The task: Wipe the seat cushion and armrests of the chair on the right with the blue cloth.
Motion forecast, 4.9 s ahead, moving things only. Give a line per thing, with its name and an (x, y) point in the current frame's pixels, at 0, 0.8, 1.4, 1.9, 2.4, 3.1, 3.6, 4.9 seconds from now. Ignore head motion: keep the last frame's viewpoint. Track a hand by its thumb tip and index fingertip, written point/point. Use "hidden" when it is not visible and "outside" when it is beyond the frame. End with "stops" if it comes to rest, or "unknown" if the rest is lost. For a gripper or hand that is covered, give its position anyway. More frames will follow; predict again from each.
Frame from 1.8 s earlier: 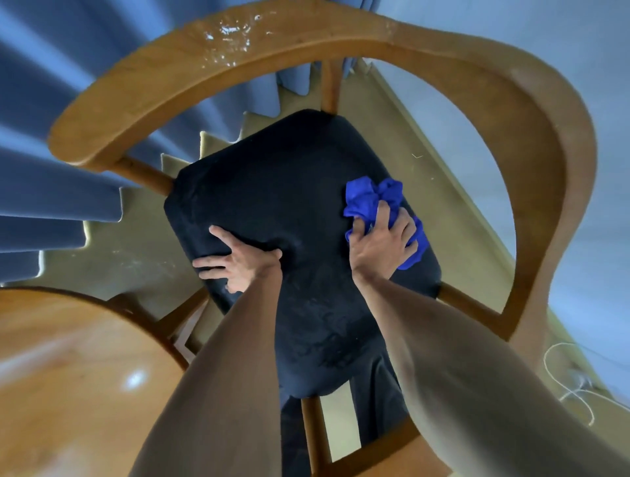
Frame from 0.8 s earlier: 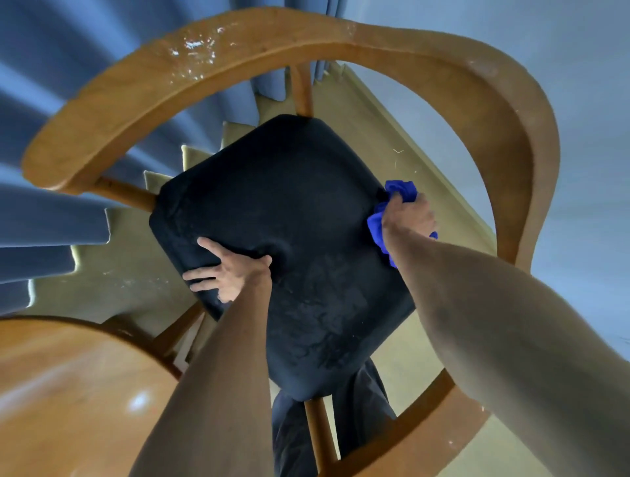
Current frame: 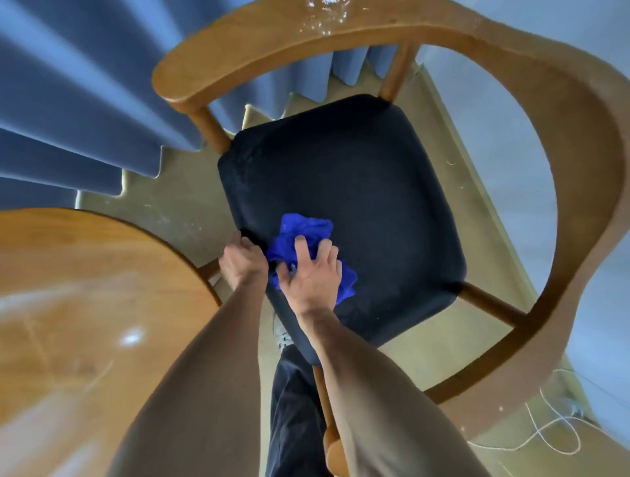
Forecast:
blue cloth: (308, 254) (431, 296) (336, 314) (263, 216) (257, 156) (235, 141) (166, 76) outside
left hand: (240, 243)/(242, 239) (274, 273)/(258, 273) (258, 285)/(269, 282) (239, 268)/(241, 256) (259, 247)/(252, 247) (243, 239)/(229, 233) (212, 161)/(178, 154) (306, 73)/outside
right hand: (285, 266)/(302, 246) (416, 311)/(445, 308) (300, 332)/(310, 304) (241, 227)/(230, 198) (237, 175)/(236, 135) (241, 136)/(246, 110) (120, 42)/outside outside

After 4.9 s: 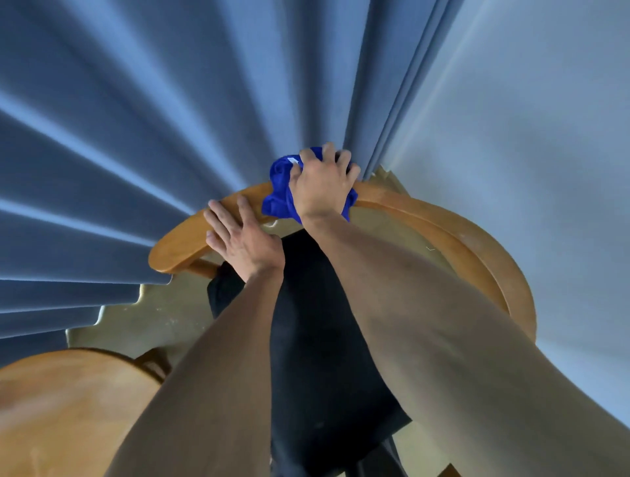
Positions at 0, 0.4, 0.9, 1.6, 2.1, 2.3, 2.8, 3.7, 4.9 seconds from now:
blue cloth: (300, 187) (374, 195) (448, 220) (506, 362) (472, 458) outside outside outside outside
left hand: (259, 242)/(238, 199) (332, 230)/(331, 190) (424, 253)/(435, 232) (354, 420)/(333, 385) outside outside outside outside outside
right hand: (303, 165)/(307, 163) (383, 176)/(383, 178) (460, 210)/(460, 212) (543, 366)/(550, 350) (517, 460)/(520, 449) outside outside outside outside

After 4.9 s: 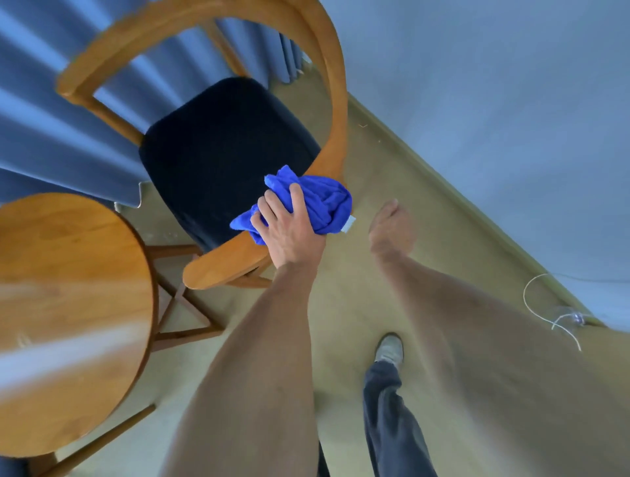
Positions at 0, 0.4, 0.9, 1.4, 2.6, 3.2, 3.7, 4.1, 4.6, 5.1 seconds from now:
blue cloth: (300, 205) (336, 164) (336, 157) (339, 103) (274, 17) (192, 14) (171, 15) (117, 35) (78, 77) (90, 55)
left hand: (319, 228)/(291, 196) (289, 171)/(281, 142) (280, 154)/(284, 171) (283, 133)/(291, 153) (246, 28)/(253, 38) (215, 40)/(220, 46) (193, 67)/(187, 79) (180, 117)/(176, 130) (188, 166)/(170, 168) (190, 164)/(162, 164)
right hand: (399, 202)/(389, 217) (364, 158)/(379, 157) (365, 127)/(350, 139) (359, 64)/(346, 82) outside outside/(167, 0) (130, 2)/(144, 3) (75, 28)/(88, 28) (27, 104)/(31, 106) (48, 60)/(61, 58)

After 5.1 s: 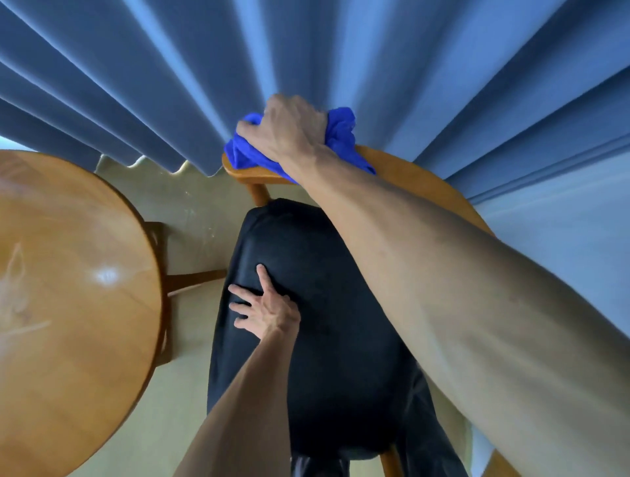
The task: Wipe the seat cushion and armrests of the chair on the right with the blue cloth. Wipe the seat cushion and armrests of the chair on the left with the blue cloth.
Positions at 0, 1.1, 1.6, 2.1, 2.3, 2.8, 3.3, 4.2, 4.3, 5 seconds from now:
blue cloth: (300, 148) (491, 264) (571, 402) outside outside outside outside outside outside (2, 238)
left hand: (282, 294)/(257, 266) (328, 363)/(308, 352) (318, 467)/(307, 449) outside outside outside outside outside outside outside
right hand: (252, 120)/(269, 124) (461, 238)/(501, 228) (522, 402)/(582, 375) outside outside outside outside outside outside outside/(4, 234)

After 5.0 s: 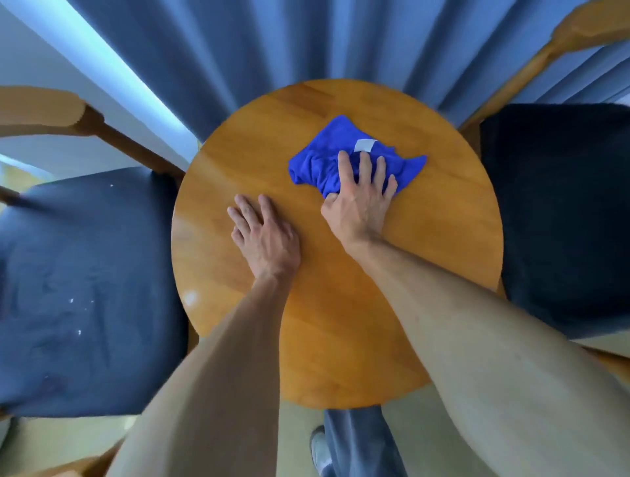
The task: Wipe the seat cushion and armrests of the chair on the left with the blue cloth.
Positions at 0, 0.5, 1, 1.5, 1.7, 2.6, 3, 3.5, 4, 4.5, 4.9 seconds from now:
blue cloth: (349, 162) (343, 96) (223, 170) (233, 278) (280, 312) (489, 227) (465, 139) (348, 111) (257, 273) (278, 326) (247, 368)
left hand: (277, 224)/(259, 201) (274, 163)/(268, 144) (166, 254)/(173, 234) (185, 303)/(180, 256) (275, 354)/(274, 299) (493, 254)/(498, 215) (471, 166)/(471, 129) (353, 144)/(331, 120) (283, 303)/(242, 287) (257, 348)/(225, 352) (211, 397)/(212, 394)
right hand: (337, 201)/(348, 159) (324, 122)/(335, 89) (222, 206)/(213, 176) (240, 305)/(231, 272) (320, 300)/(324, 267) (584, 263)/(589, 248) (551, 183)/(559, 187) (464, 196)/(488, 181) (387, 269)/(397, 239) (346, 314)/(347, 301) (280, 352)/(292, 361)

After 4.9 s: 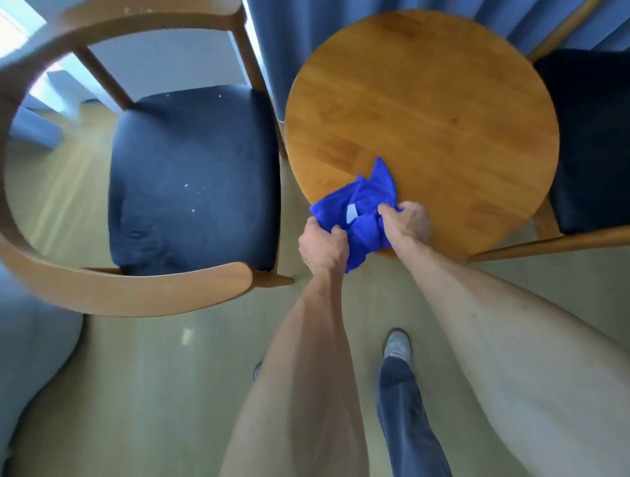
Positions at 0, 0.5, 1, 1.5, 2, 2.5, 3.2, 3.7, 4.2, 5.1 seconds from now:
blue cloth: (356, 214) (176, 265) (168, 298) (70, 300) outside outside (45, 30) (106, 4) (197, 6) (116, 5)
left hand: (331, 230)/(329, 230) (141, 296)/(143, 303) (143, 378)/(130, 372) (28, 367)/(23, 358) outside outside (7, 52)/(18, 45) outside/(61, 6) (31, 1)/(54, 42) (31, 4)/(53, 38)
right hand: (382, 205)/(388, 217) (218, 235)/(219, 215) (176, 328)/(177, 260) (76, 328)/(85, 270) outside outside (24, 14)/(66, 10) outside outside outside

